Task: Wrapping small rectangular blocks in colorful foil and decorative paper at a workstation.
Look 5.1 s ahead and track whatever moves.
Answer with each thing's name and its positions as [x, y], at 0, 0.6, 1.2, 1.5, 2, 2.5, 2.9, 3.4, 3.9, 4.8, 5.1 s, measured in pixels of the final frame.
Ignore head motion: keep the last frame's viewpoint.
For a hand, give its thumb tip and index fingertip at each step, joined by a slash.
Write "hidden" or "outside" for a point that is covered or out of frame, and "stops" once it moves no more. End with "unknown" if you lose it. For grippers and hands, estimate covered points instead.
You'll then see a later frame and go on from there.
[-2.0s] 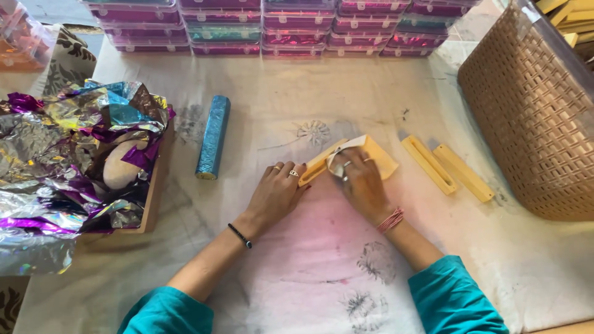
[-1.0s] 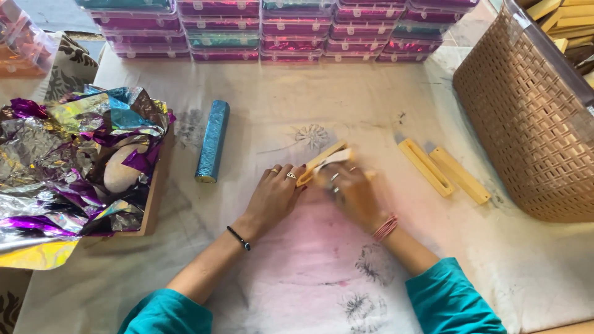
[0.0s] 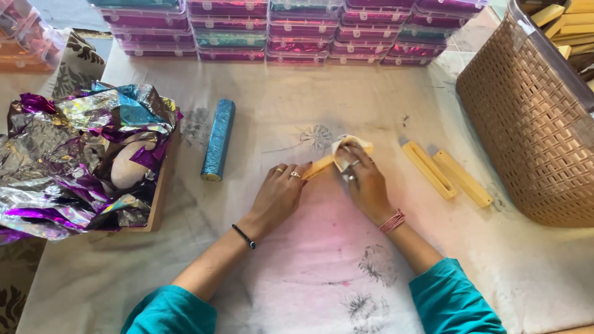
slotted wooden block: [327, 162] [322, 167] [335, 159] [326, 165] [329, 161] [322, 160] [327, 171] [327, 169] [325, 165] [322, 175] [309, 172]
white wiping cloth: [349, 148] [342, 148] [320, 164] [346, 147] [362, 144] [351, 153] [347, 154] [361, 151] [354, 148] [341, 156] [335, 157]
left hand: [302, 183]/[307, 161] [304, 184]/[303, 153] [303, 184]/[303, 154] [305, 186]/[308, 157] [306, 185]/[312, 161] [308, 183]/[302, 157] [312, 190]/[308, 152] [307, 182]/[307, 159] [304, 177]/[303, 166] [309, 185]/[306, 165] [307, 181]/[307, 168]
right hand: [352, 172]/[347, 162] [336, 176]/[327, 158] [324, 191]/[313, 173] [336, 172]/[335, 157] [357, 166]/[352, 154] [350, 172]/[340, 160] [344, 179]/[332, 164] [353, 171]/[349, 161] [352, 173]/[341, 156] [341, 177]/[332, 167] [341, 182]/[331, 175]

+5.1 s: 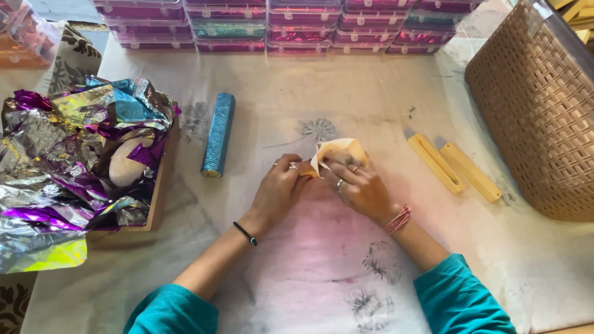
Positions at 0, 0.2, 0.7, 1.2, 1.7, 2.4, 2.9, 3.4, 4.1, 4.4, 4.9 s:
slotted wooden block: [310, 169] [328, 162] [326, 164] [327, 164] [330, 163] [328, 167] [329, 166] [331, 165] [313, 164] [320, 165] [316, 174]
white wiping cloth: [337, 153] [363, 139] [362, 141] [360, 142] [362, 140] [355, 143] [362, 142] [368, 140] [339, 152] [348, 151] [340, 161]
left hand: [308, 178]/[308, 165] [306, 173]/[305, 159] [309, 182]/[298, 143] [311, 183]/[302, 146] [307, 180]/[306, 161] [313, 187]/[305, 174] [311, 187]/[306, 174] [309, 181]/[304, 173] [303, 173]/[300, 157] [310, 182]/[304, 161] [313, 184]/[312, 163]
right hand: [343, 178]/[333, 171] [361, 169]/[352, 154] [350, 165]/[344, 154] [350, 170]/[338, 155] [353, 166]/[344, 152] [348, 173]/[337, 159] [349, 170]/[344, 158] [357, 168]/[349, 153] [341, 179]/[327, 167] [350, 178]/[339, 165] [341, 180]/[332, 171]

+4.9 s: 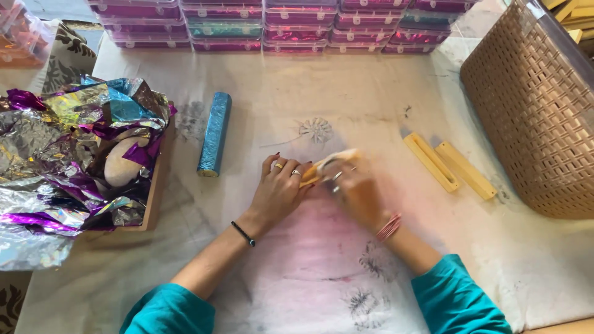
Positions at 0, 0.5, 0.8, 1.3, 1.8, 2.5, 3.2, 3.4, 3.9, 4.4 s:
slotted wooden block: [314, 173] [313, 173] [316, 157] [323, 159] [310, 167] [319, 172] [310, 180] [314, 174] [312, 176] [312, 182]
white wiping cloth: [337, 161] [334, 160] [359, 145] [352, 159] [350, 171] [345, 165] [314, 160] [335, 141] [333, 151] [312, 161]
left hand: [310, 184]/[309, 163] [308, 184]/[308, 163] [304, 172]/[298, 156] [308, 175]/[300, 158] [310, 177]/[300, 158] [313, 186]/[313, 159] [307, 173]/[313, 183] [303, 169]/[311, 180] [297, 165]/[313, 176] [302, 170]/[313, 183]
right hand: [338, 179]/[329, 170] [333, 181]/[323, 174] [351, 161]/[344, 155] [357, 152]/[352, 142] [345, 161]/[344, 150] [336, 172]/[337, 161] [322, 190]/[317, 166] [332, 189]/[325, 173] [335, 187]/[327, 159] [316, 196]/[311, 169]

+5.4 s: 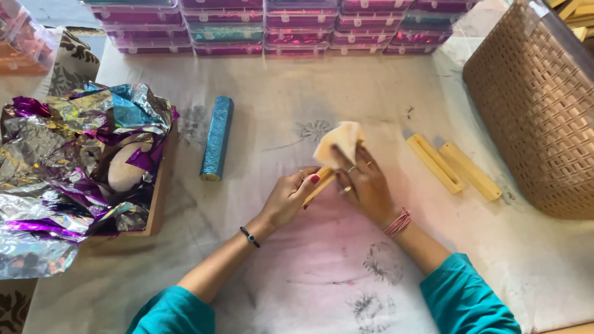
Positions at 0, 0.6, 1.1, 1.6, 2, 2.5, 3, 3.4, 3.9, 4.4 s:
slotted wooden block: [322, 181] [334, 188] [317, 153] [264, 138] [256, 147] stops
slotted wooden block: [435, 163] [435, 163] [435, 163] [453, 178] [378, 167] [352, 160] [350, 162] [348, 164] [340, 173] [342, 163]
white wiping cloth: [339, 145] [355, 174] [363, 179] [417, 144] [338, 159] [330, 173] [336, 166] [336, 165] [356, 151] [369, 156]
left hand: [314, 174]/[315, 188] [332, 206]/[329, 178] [320, 178]/[311, 159] [265, 157]/[254, 132] [313, 189]/[303, 157] [317, 189]/[313, 172] [324, 194]/[318, 178] [326, 193]/[318, 179] [327, 193]/[320, 178] [322, 188]/[313, 171]
right hand: [333, 182]/[324, 154] [368, 152]/[354, 165] [373, 146]/[363, 161] [407, 145]/[422, 136] [346, 179]/[340, 164] [344, 189]/[336, 182] [350, 182]/[343, 172] [345, 188]/[336, 176] [360, 173]/[354, 163] [374, 151]/[373, 147]

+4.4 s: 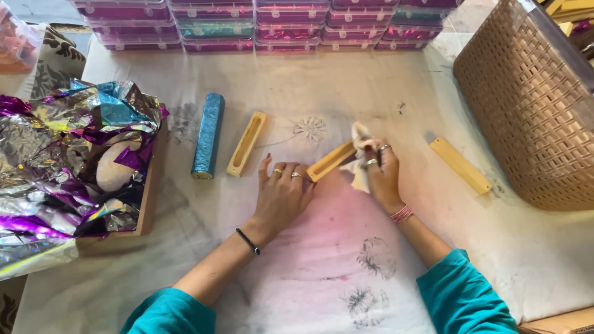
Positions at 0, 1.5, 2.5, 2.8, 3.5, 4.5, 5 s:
slotted wooden block: [333, 161] [329, 166] [325, 165] [324, 163] [320, 168] [319, 172] [323, 165]
white wiping cloth: [360, 154] [360, 143] [346, 152] [336, 159] [330, 161] [331, 150] [318, 157]
left hand: [314, 186]/[305, 169] [307, 185]/[306, 174] [315, 191]/[313, 169] [315, 193]/[313, 166] [312, 193]/[310, 169] [310, 181]/[308, 170] [307, 184]/[299, 146]
right hand: [366, 149]/[364, 145] [360, 169]/[351, 149] [343, 176]/[335, 164] [342, 179]/[330, 171] [337, 183]/[328, 175] [336, 179]/[329, 157] [326, 187]/[314, 172]

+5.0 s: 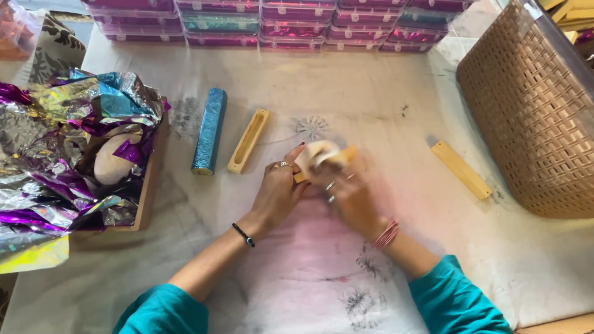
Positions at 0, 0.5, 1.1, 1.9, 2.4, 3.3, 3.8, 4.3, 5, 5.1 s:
slotted wooden block: [325, 165] [317, 172] [327, 161] [334, 161] [334, 160] [322, 163] [315, 169] [313, 166] [308, 180] [305, 173]
white wiping cloth: [320, 157] [331, 152] [357, 136] [322, 171] [320, 169] [346, 142] [331, 149] [332, 145] [332, 180] [332, 183]
left hand: [308, 183]/[301, 145] [308, 184]/[301, 146] [308, 180]/[303, 154] [307, 182]/[301, 156] [304, 181]/[303, 155] [302, 172]/[298, 164] [308, 183]/[300, 172] [305, 175]/[301, 167] [323, 189]/[323, 174] [320, 185]/[318, 168]
right hand: [327, 187]/[316, 172] [327, 184]/[320, 169] [359, 170]/[350, 139] [326, 197]/[313, 187] [320, 198]/[306, 182] [351, 175]/[341, 145] [335, 180]/[323, 162] [331, 174]/[327, 151] [330, 179]/[322, 172] [333, 177]/[324, 170]

